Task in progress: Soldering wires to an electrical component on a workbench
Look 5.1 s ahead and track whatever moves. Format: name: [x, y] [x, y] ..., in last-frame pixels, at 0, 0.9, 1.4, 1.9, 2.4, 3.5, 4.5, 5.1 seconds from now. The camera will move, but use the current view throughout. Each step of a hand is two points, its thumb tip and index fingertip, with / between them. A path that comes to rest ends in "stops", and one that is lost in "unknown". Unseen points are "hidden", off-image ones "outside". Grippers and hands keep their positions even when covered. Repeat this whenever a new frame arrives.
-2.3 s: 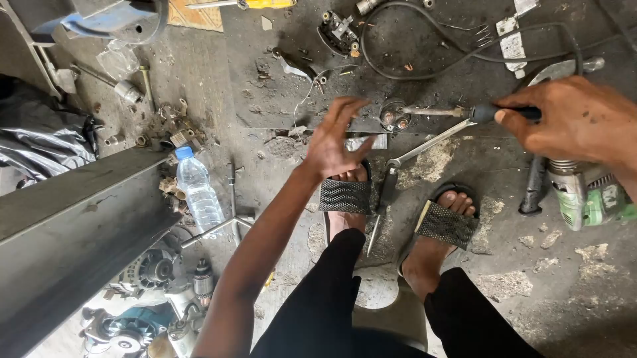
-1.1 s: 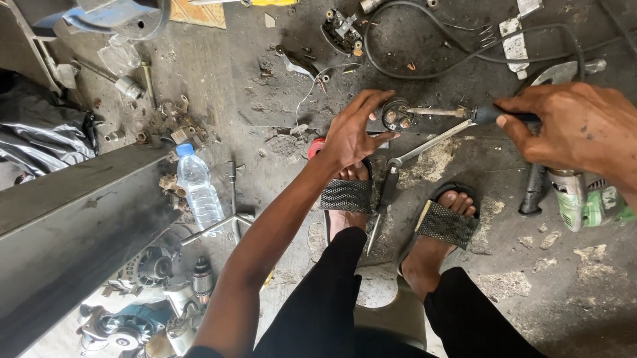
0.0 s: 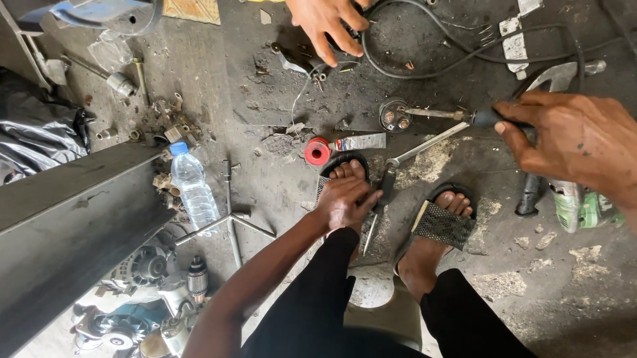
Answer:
left hand: [380, 194]/[372, 196] [358, 170]/[371, 167] [360, 168]/[371, 169] [359, 167]/[371, 167] [360, 167]/[371, 167] [399, 150]/[363, 100] [393, 199]/[383, 185] [389, 198]/[380, 199]

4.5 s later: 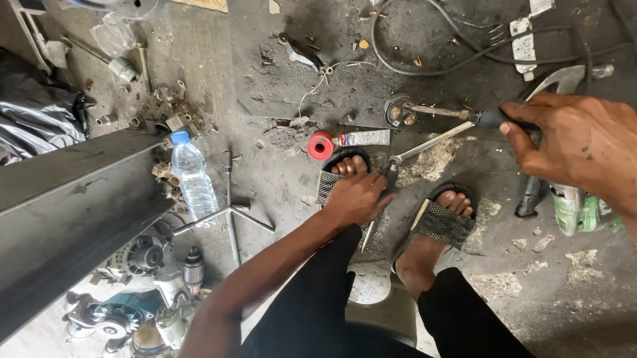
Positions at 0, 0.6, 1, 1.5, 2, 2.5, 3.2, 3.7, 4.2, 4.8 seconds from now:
left hand: [394, 196]/[384, 182] [390, 195]/[381, 196] [388, 194]/[382, 194] [389, 194]/[382, 193] [389, 194]/[382, 193] [389, 194]/[382, 193] [389, 194]/[381, 193] [398, 154]/[366, 106] [383, 161]/[372, 143] [393, 182]/[388, 182]
right hand: [507, 128]/[507, 104] [512, 127]/[509, 104] [510, 116]/[516, 99] [508, 108]/[507, 102] [508, 128]/[510, 104] [505, 132]/[512, 106] [503, 133]/[511, 102] [501, 130]/[505, 101] [500, 130]/[507, 103] [504, 135]/[513, 107]

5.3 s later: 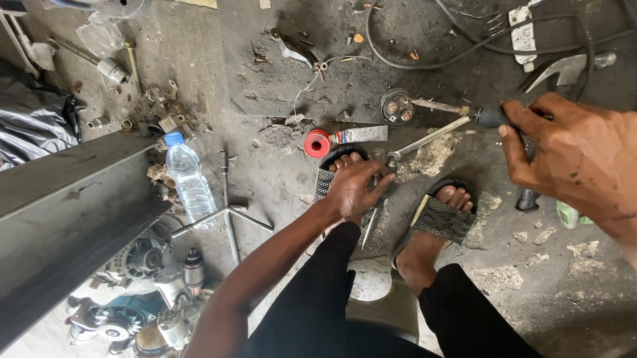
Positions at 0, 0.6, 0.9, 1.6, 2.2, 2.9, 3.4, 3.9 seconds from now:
soldering iron with dark handle: [482, 115] [476, 122] [475, 125] [475, 128] [473, 131] stops
left hand: [391, 179]/[386, 175] [392, 178]/[387, 174] [392, 178]/[387, 174] [347, 165]/[349, 162] [324, 151]/[326, 151] [84, 89]/[61, 115] [82, 85]/[87, 89] [147, 93]/[140, 88]
right hand: [503, 131]/[512, 99] [498, 140]/[504, 117] [495, 146]/[503, 120] [496, 150]/[502, 124] [497, 144]/[499, 123] [495, 148]/[497, 126] [500, 144]/[500, 125] [489, 156]/[498, 132]

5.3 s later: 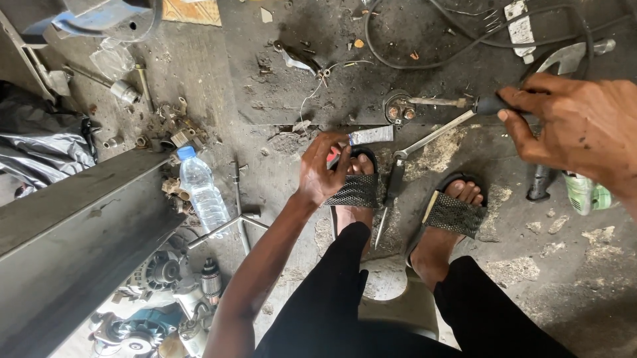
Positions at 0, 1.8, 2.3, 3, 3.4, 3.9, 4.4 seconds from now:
soldering iron with dark handle: [480, 104] hidden [486, 111] [496, 111] [481, 118] stops
left hand: [345, 144]/[346, 141] [258, 278]/[239, 278] [122, 112]/[89, 110] [121, 92]/[118, 105] [107, 111]/[96, 111] [300, 138]/[291, 116] [386, 149]/[357, 111]

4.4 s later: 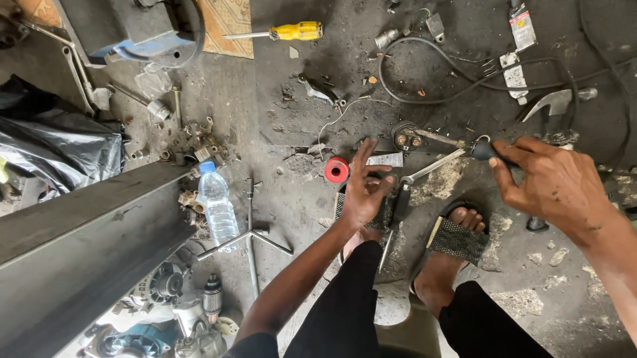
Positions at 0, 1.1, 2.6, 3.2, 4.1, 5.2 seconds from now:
soldering iron with dark handle: [475, 148] [473, 148] [475, 148] [474, 147] [472, 147] [470, 110]
left hand: [392, 175]/[366, 140] [374, 192]/[372, 182] [342, 172]/[339, 165] [311, 159]/[308, 154] [317, 164]/[315, 158] [341, 168]/[343, 162]
right hand: [495, 165]/[498, 141] [496, 165]/[497, 140] [493, 162]/[496, 138] [494, 161]/[495, 138] [493, 160]/[495, 140] [515, 131]/[489, 100]

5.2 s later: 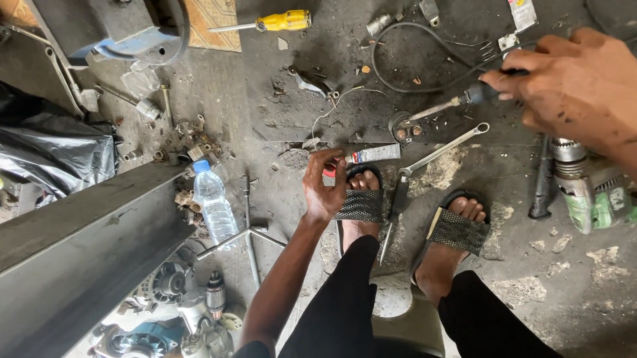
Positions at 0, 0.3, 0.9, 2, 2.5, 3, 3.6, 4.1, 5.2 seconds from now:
soldering iron with dark handle: [472, 95] [471, 95] [470, 101] [499, 105] [578, 121] [541, 168] [513, 164] [484, 157] [537, 166]
cylindrical metal solenoid with copper terminals: [404, 127] [404, 127] [403, 129] [409, 124] [430, 112] stops
left hand: [339, 160]/[341, 155] [332, 163]/[332, 157] [343, 167]/[330, 156] [360, 162]/[354, 161] [366, 161]/[363, 157] [397, 156]/[393, 151] [401, 165]/[401, 161] [395, 159]/[395, 154] [359, 152]/[356, 148]
right hand: [520, 116]/[492, 84] [523, 94]/[491, 73] [524, 120]/[489, 82] [548, 117]/[532, 93] [601, 144]/[599, 119] [536, 187]/[551, 169] [518, 186]/[512, 173] [494, 180]/[490, 165] [536, 193]/[553, 170]

